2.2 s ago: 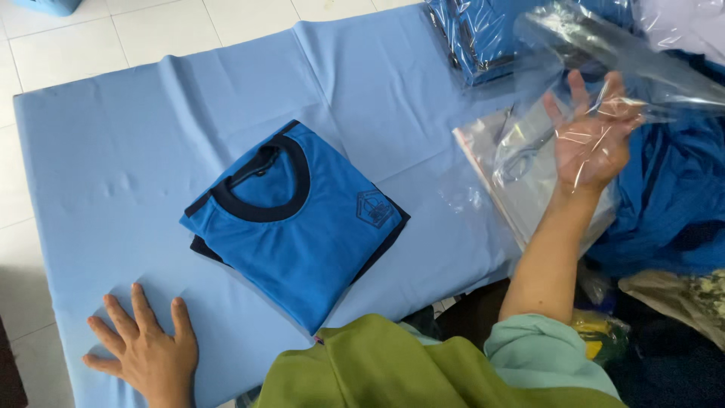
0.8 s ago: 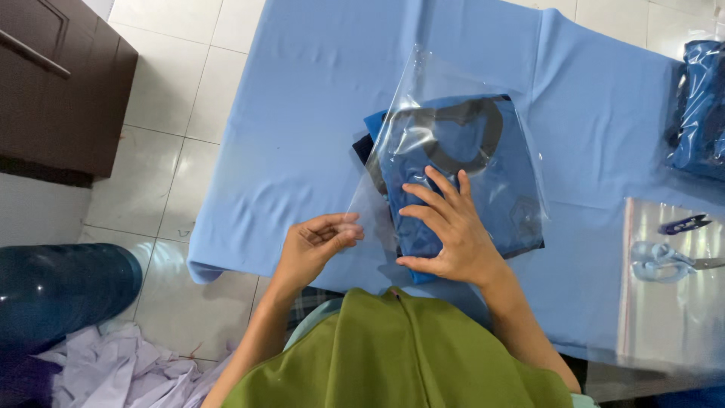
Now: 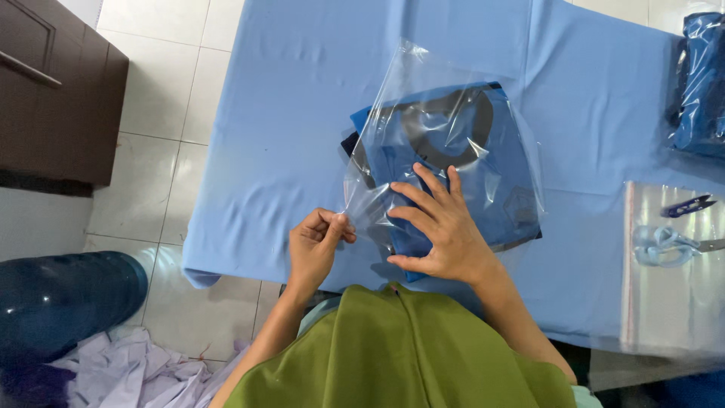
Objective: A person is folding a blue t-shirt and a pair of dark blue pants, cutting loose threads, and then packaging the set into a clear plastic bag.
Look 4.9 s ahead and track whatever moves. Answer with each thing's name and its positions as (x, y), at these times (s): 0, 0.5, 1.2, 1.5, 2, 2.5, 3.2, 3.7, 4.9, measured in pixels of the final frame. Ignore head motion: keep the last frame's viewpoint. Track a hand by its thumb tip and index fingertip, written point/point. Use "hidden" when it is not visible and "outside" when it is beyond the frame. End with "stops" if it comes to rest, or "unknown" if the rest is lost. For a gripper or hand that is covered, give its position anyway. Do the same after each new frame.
clear plastic bag: (444, 164) (440, 162) (438, 167) (406, 201) (272, 245) (168, 191) (64, 147) (323, 122) (329, 191)
folded blue t-shirt and dark pants set: (447, 173) (447, 173) (447, 173) (447, 173) (445, 182) (446, 185) (533, 176) (534, 168) (534, 168)
left hand: (344, 221)/(347, 230) (346, 223)/(350, 220) (359, 271)/(346, 239) (343, 237)/(333, 222) (191, 270)/(152, 232) (53, 218)/(42, 209) (72, 180)/outside (336, 180)/(342, 168) (349, 200)/(344, 157)
right hand: (384, 264)/(389, 220) (361, 257)/(375, 219) (383, 260)/(380, 256) (418, 302)/(410, 305) (500, 199)/(529, 171) (489, 200)/(505, 187) (581, 186)/(595, 177) (511, 210)/(514, 192) (406, 251)/(399, 227)

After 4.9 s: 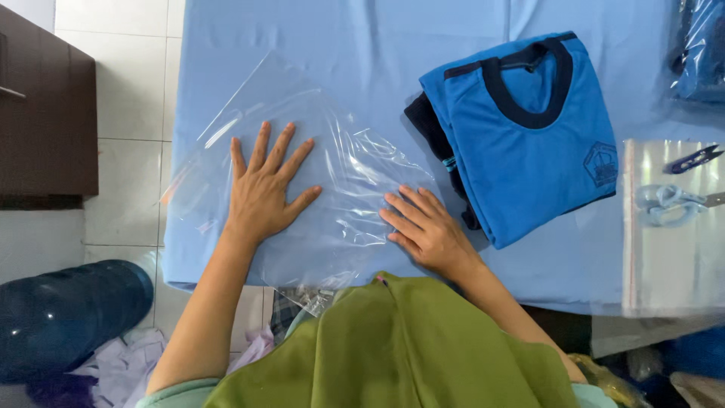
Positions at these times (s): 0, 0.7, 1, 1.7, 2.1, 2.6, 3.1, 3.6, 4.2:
clear plastic bag: (300, 187) (293, 182) (292, 181) (293, 187) (288, 187) (292, 184) (292, 185) (289, 178) (297, 158)
left hand: (323, 194)/(313, 147) (323, 194)/(313, 148) (324, 194)/(314, 147) (323, 196)/(314, 149) (374, 201)/(390, 162) (409, 202)/(405, 198) (403, 188)/(398, 187) (400, 184)/(395, 181) (383, 196)/(383, 158)
right hand: (389, 241)/(379, 217) (412, 191)/(421, 177) (410, 193)/(424, 183) (414, 196)/(418, 191) (411, 208)/(418, 184) (408, 215)/(420, 185) (406, 214)/(411, 196) (417, 206)/(426, 204) (423, 175)/(420, 180)

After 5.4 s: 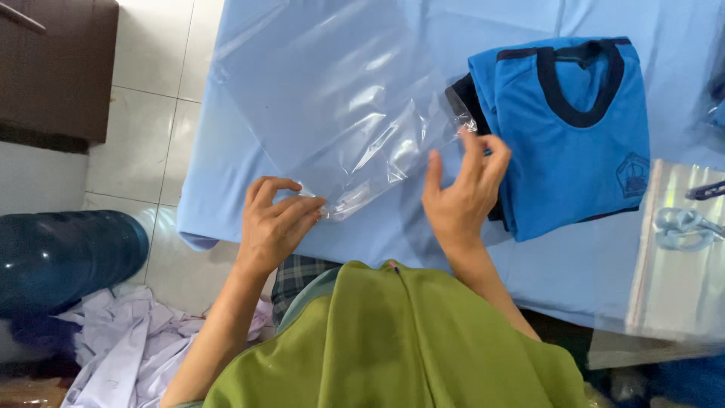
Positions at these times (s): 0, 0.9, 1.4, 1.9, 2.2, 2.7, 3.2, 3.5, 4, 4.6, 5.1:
clear plastic bag: (338, 96) (328, 95) (270, 249) (336, 154) (327, 132) (342, 143) (348, 147) (350, 138) (358, 125) (352, 114) (361, 105)
left hand: (321, 212)/(321, 207) (333, 223)/(312, 188) (392, 276)/(364, 242) (403, 134)/(407, 91) (394, 125)/(405, 84) (387, 109)/(395, 62) (349, 137)/(325, 93) (353, 123)/(330, 80) (354, 111)/(330, 68) (357, 100)/(332, 57) (368, 95)/(346, 52)
right hand: (432, 161)/(455, 144) (333, 225)/(325, 224) (394, 282)/(397, 274) (440, 179)/(452, 175) (449, 177)/(450, 176) (469, 205)/(471, 204) (442, 204)/(440, 185) (453, 197)/(449, 192) (465, 206)/(469, 176) (420, 207)/(418, 204) (421, 210)/(431, 201)

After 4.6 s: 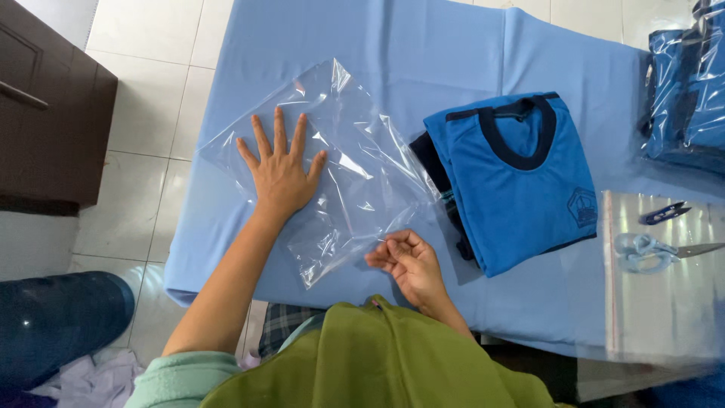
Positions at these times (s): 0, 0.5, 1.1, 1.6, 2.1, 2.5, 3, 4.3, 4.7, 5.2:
folded blue t-shirt and dark pants set: (510, 181) (510, 181) (510, 181) (510, 181) (510, 181) (510, 181) (510, 181) (508, 255) (506, 247) (506, 245)
left hand: (326, 157)/(303, 122) (336, 152)/(315, 117) (335, 149)/(313, 114) (335, 149)/(315, 111) (335, 149)/(314, 111) (335, 154)/(318, 113) (318, 165)/(318, 129) (509, 243)/(462, 215) (513, 251)/(478, 245) (499, 254)/(460, 253)
right hand: (393, 248)/(391, 245) (392, 251)/(401, 242) (396, 268)/(395, 242) (358, 268)/(358, 246) (365, 282)/(372, 258) (372, 278)/(359, 271) (572, 222)/(569, 212) (547, 243)/(579, 225) (518, 258)/(552, 221) (490, 259)/(543, 221)

